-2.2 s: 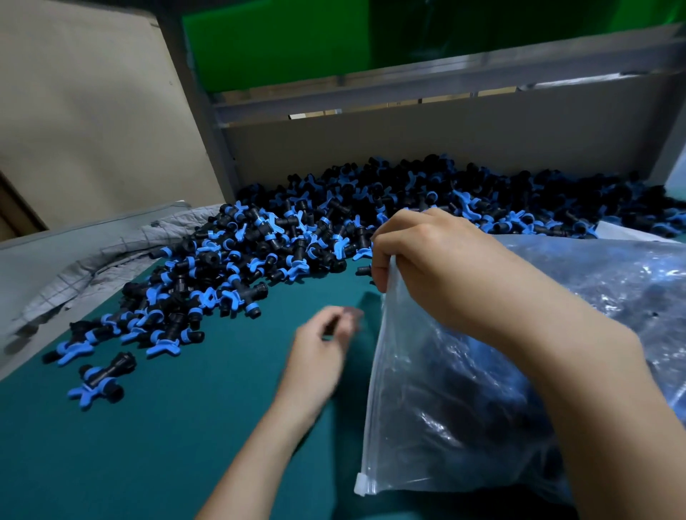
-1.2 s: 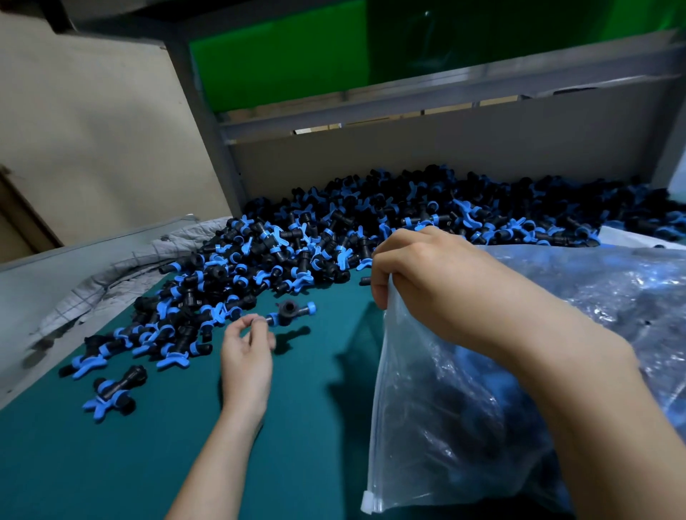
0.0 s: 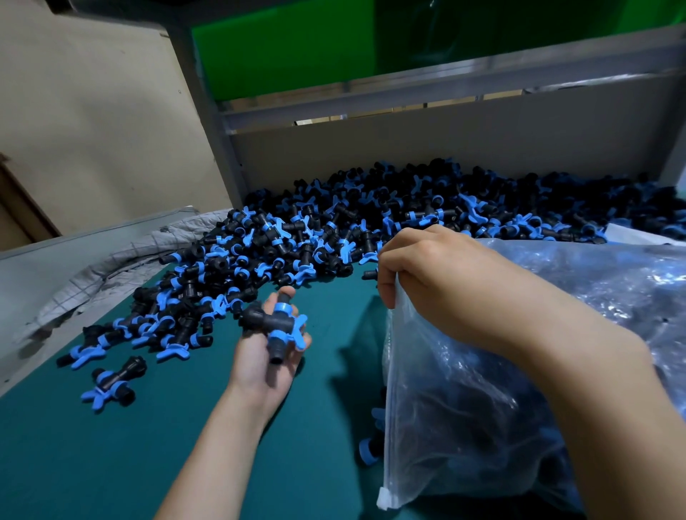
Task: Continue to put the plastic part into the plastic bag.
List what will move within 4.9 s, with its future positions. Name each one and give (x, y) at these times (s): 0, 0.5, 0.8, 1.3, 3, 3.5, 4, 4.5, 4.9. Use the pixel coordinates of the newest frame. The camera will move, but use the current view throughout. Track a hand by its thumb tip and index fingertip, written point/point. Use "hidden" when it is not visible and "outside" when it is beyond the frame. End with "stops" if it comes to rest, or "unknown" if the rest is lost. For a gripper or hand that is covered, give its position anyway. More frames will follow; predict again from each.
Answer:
black and blue plastic valve: (277, 324) (368, 293) hidden hidden hidden hidden hidden hidden hidden
black and blue plastic valve: (115, 384) (115, 384) (115, 384) (115, 384) (115, 384) (115, 384) (126, 364) (198, 336) (206, 337)
black and blue plastic valve: hidden hidden hidden hidden hidden hidden hidden (250, 340) (245, 354)
left hand: (281, 297)/(293, 294) (342, 314)/(345, 309) (423, 373)/(432, 360) (380, 347)/(400, 336) unknown
right hand: (406, 267)/(389, 298) (407, 266)/(393, 296) (399, 272)/(392, 295) (396, 282)/(389, 303) (405, 284)/(393, 308) (399, 286)/(390, 310) (404, 288)/(392, 313) stops

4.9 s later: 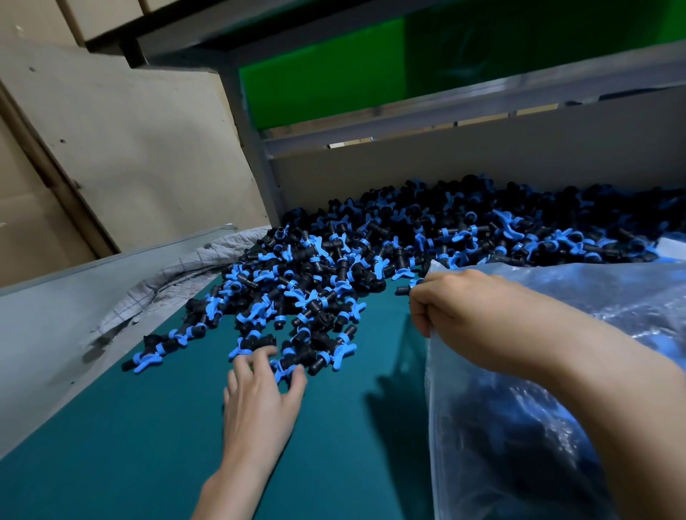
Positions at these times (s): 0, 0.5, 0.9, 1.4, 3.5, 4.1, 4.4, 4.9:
clear plastic zip bag: (552, 405) (567, 407) (566, 405) (549, 396) (581, 402) (587, 404) (586, 406) (577, 407)
black and blue plastic valve: (285, 365) (291, 338) (357, 316) (315, 321) hidden hidden hidden hidden
black and blue plastic valve: (330, 355) (330, 355) (330, 355) (330, 355) (330, 355) (339, 344) (335, 333) (387, 329)
left hand: (297, 368)/(275, 354) (260, 348)/(265, 343) (333, 322)/(347, 323) (336, 339)/(337, 330) (451, 345)/(464, 350) (350, 354)/(339, 332) (337, 334)/(333, 328) (369, 308)/(375, 312)
right hand: (442, 302)/(429, 328) (439, 302)/(430, 328) (438, 303)/(429, 328) (438, 309)/(427, 332) (427, 299)/(414, 317) (408, 284)/(391, 288) (415, 278)/(394, 278) (408, 288)/(396, 279)

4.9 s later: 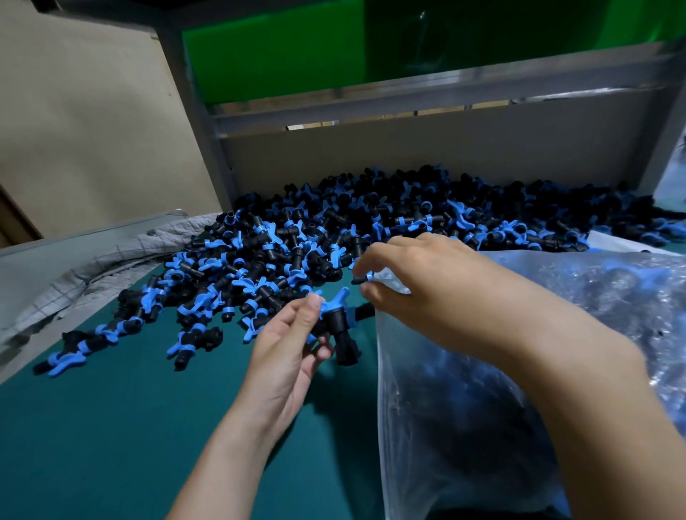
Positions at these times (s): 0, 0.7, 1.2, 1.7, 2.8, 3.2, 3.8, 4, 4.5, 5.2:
clear plastic zip bag: (520, 391) (518, 389) (518, 389) (518, 389) (519, 388) (538, 384) (549, 388) (550, 386) (535, 389) (530, 388)
black and blue plastic valve: (337, 319) (323, 304) (328, 291) (309, 288) hidden hidden hidden hidden hidden hidden
black and blue plastic valve: hidden hidden hidden hidden (274, 321) (274, 321) (274, 321) (274, 321) (274, 310) (269, 299)
left hand: (319, 297)/(326, 302) (284, 296)/(293, 288) (299, 295)/(306, 279) (278, 293)/(284, 287) (421, 357)/(418, 326) unknown
right hand: (359, 276)/(348, 266) (350, 288)/(344, 280) (357, 272)/(368, 282) (409, 275)/(349, 299) (381, 266)/(365, 270) (381, 256)/(362, 261) (388, 251)/(367, 255) stops

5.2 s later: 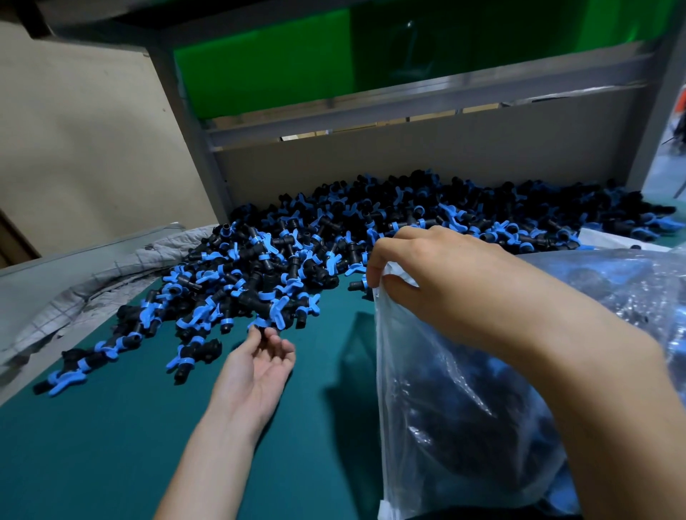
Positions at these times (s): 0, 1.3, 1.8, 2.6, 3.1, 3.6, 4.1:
clear plastic zip bag: (520, 386) (529, 376) (552, 372) (530, 380) (511, 384) (507, 381) (503, 381)
black and blue plastic valve: (264, 309) (370, 315) hidden hidden hidden hidden hidden
black and blue plastic valve: hidden (279, 316) (279, 316) (269, 318) (265, 321) (242, 302) (276, 302)
left hand: (261, 327)/(269, 326) (368, 319)/(381, 315) unknown
right hand: (375, 255)/(359, 265) (374, 262)/(353, 265) (390, 264)/(366, 255) (387, 259)/(362, 267) (380, 264)/(364, 274) stops

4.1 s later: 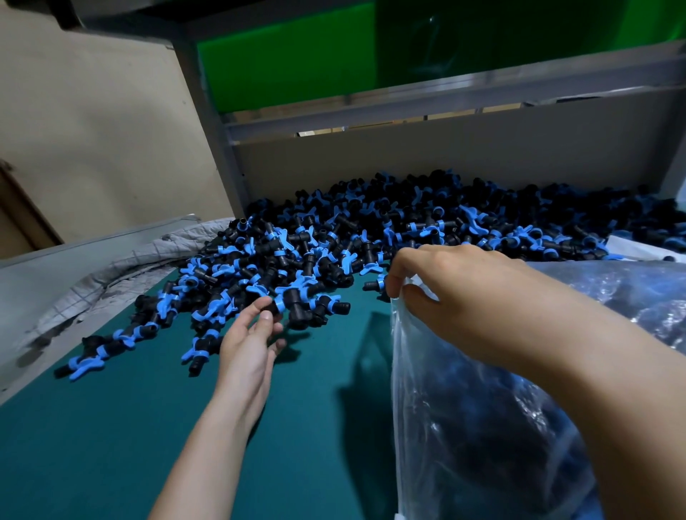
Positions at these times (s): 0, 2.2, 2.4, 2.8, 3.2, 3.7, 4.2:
clear plastic zip bag: (531, 397) (560, 390) (560, 393) (556, 394) (558, 393) (553, 395) (547, 397)
black and blue plastic valve: (326, 308) (326, 308) (334, 305) (317, 307) (309, 306) (306, 317) (276, 321)
right hand: (403, 271)/(387, 277) (412, 265)/(384, 258) (415, 265)/(386, 261) (410, 272)/(384, 266) (411, 267)/(384, 267) (409, 269)/(387, 274) (405, 275)/(385, 281)

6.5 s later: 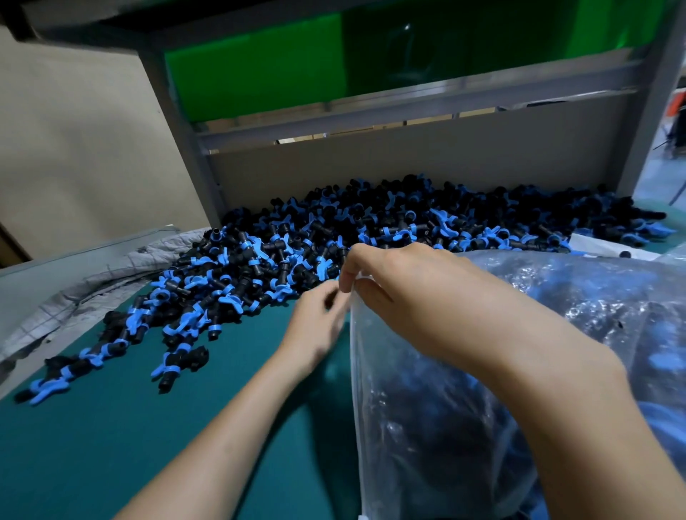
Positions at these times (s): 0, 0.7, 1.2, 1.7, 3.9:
black and blue plastic valve: (281, 292) (284, 283) (326, 331) (261, 321) hidden
left hand: (338, 301)/(346, 312) (295, 294)/(288, 281) (300, 331)/(308, 325) (287, 340)/(290, 331) (335, 334)/(336, 329)
right hand: (361, 271)/(335, 273) (366, 277)/(343, 278) (358, 275)/(341, 284) (354, 280)/(341, 290) (358, 268)/(336, 275)

